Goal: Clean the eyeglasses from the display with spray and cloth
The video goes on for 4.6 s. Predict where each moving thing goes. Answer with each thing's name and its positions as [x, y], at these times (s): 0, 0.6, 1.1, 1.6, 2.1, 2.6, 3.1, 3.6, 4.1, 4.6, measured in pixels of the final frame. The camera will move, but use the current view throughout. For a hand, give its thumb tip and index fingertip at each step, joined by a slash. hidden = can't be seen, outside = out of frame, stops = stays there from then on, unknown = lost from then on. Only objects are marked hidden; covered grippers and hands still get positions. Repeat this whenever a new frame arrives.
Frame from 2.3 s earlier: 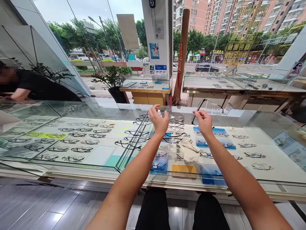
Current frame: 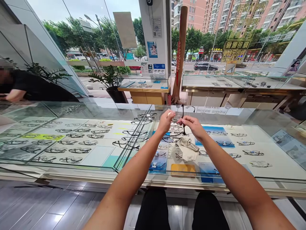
black half-rim eyeglasses: [184, 118] [189, 113] [189, 113] [191, 112] [191, 112] [191, 112] [197, 108] stops
small white spray bottle: [170, 116] [177, 119] [177, 120] [160, 111] [159, 114] [159, 114] stops
beige cleaning cloth: [188, 149] [188, 149] [188, 149] [188, 149] [188, 149] [188, 149] [188, 149] [190, 154] [190, 152] [188, 141]
left hand: [174, 111]/[173, 117] [182, 117]/[178, 123] [183, 117]/[178, 122] [162, 113]/[162, 112] [161, 117]/[161, 114] [161, 118]/[159, 113] [169, 112]/[166, 107] [191, 149]/[194, 149] [194, 144]/[190, 147] [195, 129]/[188, 134]
right hand: [181, 119]/[179, 124] [186, 114]/[186, 119] [186, 114]/[185, 119] [187, 113]/[185, 117] [187, 114]/[187, 117] [187, 113]/[186, 117] [192, 109]/[190, 112] [194, 108]/[192, 111] stops

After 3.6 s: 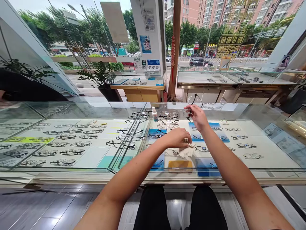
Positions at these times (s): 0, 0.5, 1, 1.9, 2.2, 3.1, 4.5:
black half-rim eyeglasses: [194, 103] [193, 103] [194, 104] [193, 104] [190, 106] [188, 106] [185, 109]
beige cleaning cloth: [186, 150] [186, 149] [184, 138] [173, 116] [176, 116] [179, 120] [182, 122]
left hand: [187, 146]/[190, 145] [191, 141]/[186, 144] [190, 125]/[184, 131] [170, 106]/[167, 111] [175, 109]/[170, 113] [181, 113]/[175, 116] [184, 120]/[183, 121]
right hand: [189, 105]/[187, 108] [189, 105]/[187, 108] [189, 105]/[188, 108] [189, 106]/[188, 108] [185, 108]/[183, 111] [183, 110]/[182, 113] [183, 112]/[180, 115]

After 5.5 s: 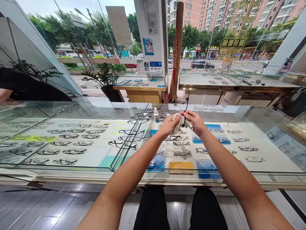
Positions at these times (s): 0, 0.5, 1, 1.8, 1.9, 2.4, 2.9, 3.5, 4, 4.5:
beige cleaning cloth: [181, 123] [182, 121] [181, 121] [182, 124] [183, 122] [181, 121] [179, 123] [181, 121] [179, 121] [175, 117]
left hand: [182, 115]/[185, 116] [187, 123]/[185, 120] [187, 121]/[184, 120] [184, 117]/[184, 123] [184, 120]/[185, 122] [188, 125]/[184, 123] [185, 116]/[183, 123] [188, 125]/[184, 123] [184, 118]/[182, 121] [172, 106]/[176, 111]

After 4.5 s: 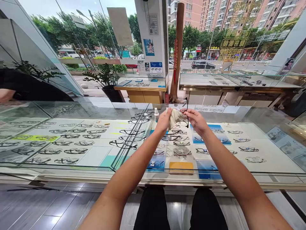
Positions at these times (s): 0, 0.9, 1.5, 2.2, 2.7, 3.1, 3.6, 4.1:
black half-rim eyeglasses: [186, 111] [180, 115] [180, 118] [180, 115] [180, 118] [180, 115] [183, 105] [179, 109]
beige cleaning cloth: [175, 118] [175, 118] [175, 119] [175, 118] [175, 119] [175, 119] [163, 113] [169, 116]
left hand: [172, 106]/[177, 111] [179, 113]/[178, 114] [180, 113]/[176, 117] [178, 112]/[177, 114] [181, 113]/[176, 115] [174, 108]/[175, 112] [174, 109]/[168, 116] [182, 119]/[176, 102]
right hand: [185, 113]/[185, 115] [180, 119]/[180, 120] [178, 122]/[179, 123] [182, 118]/[183, 120] [178, 122]/[179, 123] [181, 118]/[182, 121] [187, 111]/[188, 114] [185, 114]/[186, 117]

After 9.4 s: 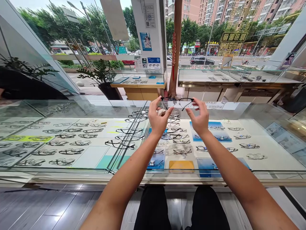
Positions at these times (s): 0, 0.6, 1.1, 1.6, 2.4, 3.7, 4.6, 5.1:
right hand: [186, 108]/[191, 98] [186, 109]/[191, 98] [185, 109]/[190, 97] [195, 104]/[191, 101] stops

